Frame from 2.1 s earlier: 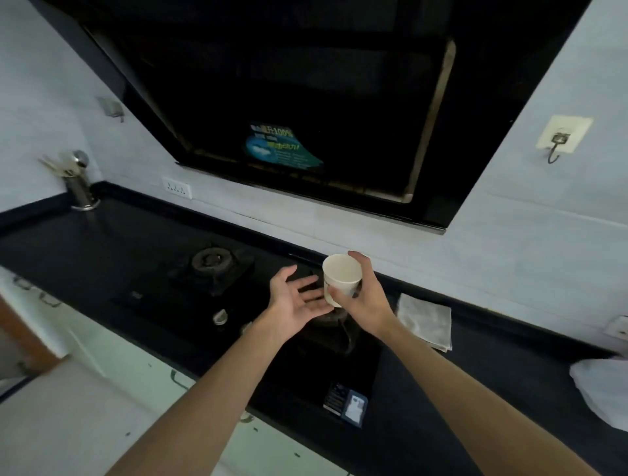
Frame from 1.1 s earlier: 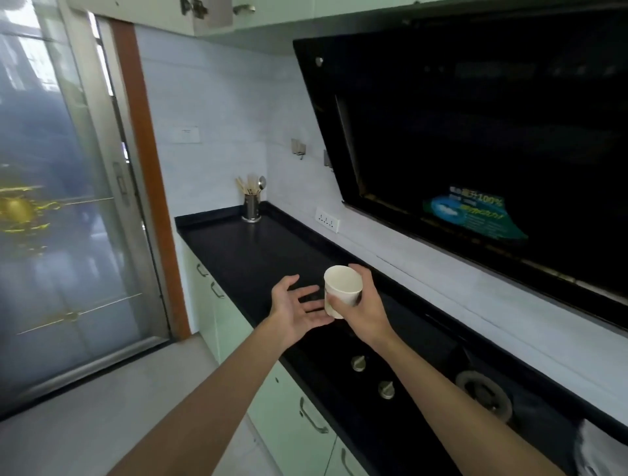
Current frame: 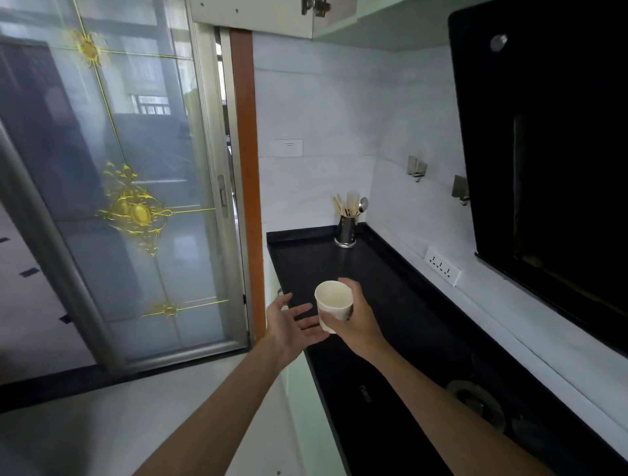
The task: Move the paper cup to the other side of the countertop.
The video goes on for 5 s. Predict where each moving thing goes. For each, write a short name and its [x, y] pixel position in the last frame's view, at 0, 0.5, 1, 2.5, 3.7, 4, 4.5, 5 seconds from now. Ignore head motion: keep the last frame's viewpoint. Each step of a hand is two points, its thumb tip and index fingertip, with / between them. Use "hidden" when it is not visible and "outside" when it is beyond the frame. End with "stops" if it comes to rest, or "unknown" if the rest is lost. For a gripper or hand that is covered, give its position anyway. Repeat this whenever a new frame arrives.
white paper cup: [334, 303] [300, 270] [269, 246] [315, 233] [346, 271] [345, 270] [343, 267] [333, 270]
left hand: [297, 295]/[316, 307] [275, 267]/[291, 279] [258, 246]/[271, 257] [305, 235]/[312, 248] [343, 271]/[345, 285] [344, 272]/[346, 285] [355, 266]/[357, 274] [381, 287]/[407, 280]
right hand: [318, 315]/[337, 280] [290, 283]/[307, 255] [264, 259]/[282, 237] [309, 248]/[325, 234] [338, 284]/[359, 285] [338, 285]/[357, 283] [335, 283]/[367, 283] [390, 306]/[430, 314]

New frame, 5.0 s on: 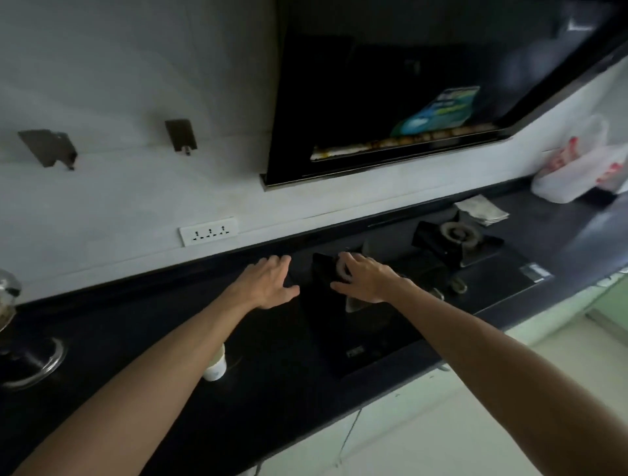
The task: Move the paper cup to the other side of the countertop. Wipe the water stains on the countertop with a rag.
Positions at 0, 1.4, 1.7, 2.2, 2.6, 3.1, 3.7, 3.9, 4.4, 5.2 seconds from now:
left hand: [299, 286]/[287, 258] outside outside outside outside outside outside outside outside [553, 174]/[533, 167]
right hand: [331, 283]/[340, 251] outside outside outside outside outside outside outside outside [584, 174]/[571, 164]

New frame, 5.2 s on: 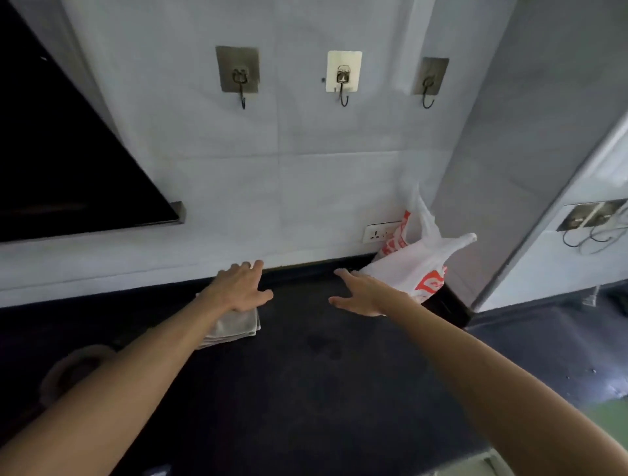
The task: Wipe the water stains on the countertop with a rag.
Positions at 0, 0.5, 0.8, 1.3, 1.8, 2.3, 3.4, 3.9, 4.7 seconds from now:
folded light gray rag: [232, 322] [232, 322] [232, 322] [232, 322] [228, 314] [283, 316] [299, 376] [290, 342] [296, 374]
left hand: [270, 290]/[259, 268] [235, 349]/[219, 328] [239, 379]/[219, 353] [240, 395]/[221, 367] stops
right hand: [329, 299]/[337, 269] [281, 321]/[282, 293] [281, 335]/[280, 309] [262, 328]/[260, 301] [214, 316]/[209, 302] [267, 321]/[261, 303] [273, 395]/[267, 364] [265, 355]/[266, 326] [272, 394]/[266, 359]

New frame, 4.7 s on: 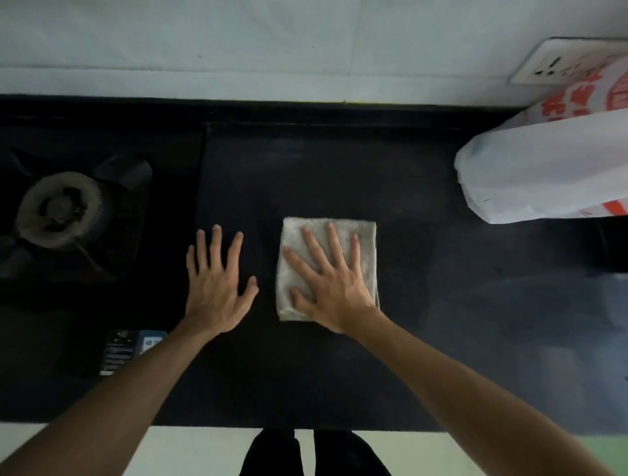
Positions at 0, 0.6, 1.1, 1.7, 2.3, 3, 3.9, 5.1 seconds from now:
folded light gray rag: [328, 269] [361, 211] [399, 238] [399, 257] [304, 233] [294, 205] [341, 220] [337, 313]
right hand: [290, 291]/[290, 244] [326, 225]/[332, 185] [361, 249]/[369, 205] [360, 266]/[364, 223] [272, 254]/[260, 214] [261, 224]/[254, 184] [311, 242]/[305, 202] [294, 341]/[295, 288]

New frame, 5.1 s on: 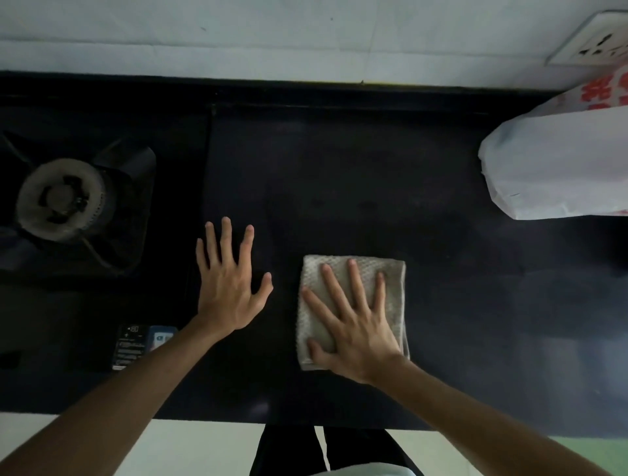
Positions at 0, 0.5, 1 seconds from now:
folded light gray rag: [353, 312] [275, 171] [255, 146]
right hand: [310, 340]/[310, 286] [234, 190]/[235, 147] [222, 169]/[225, 128]

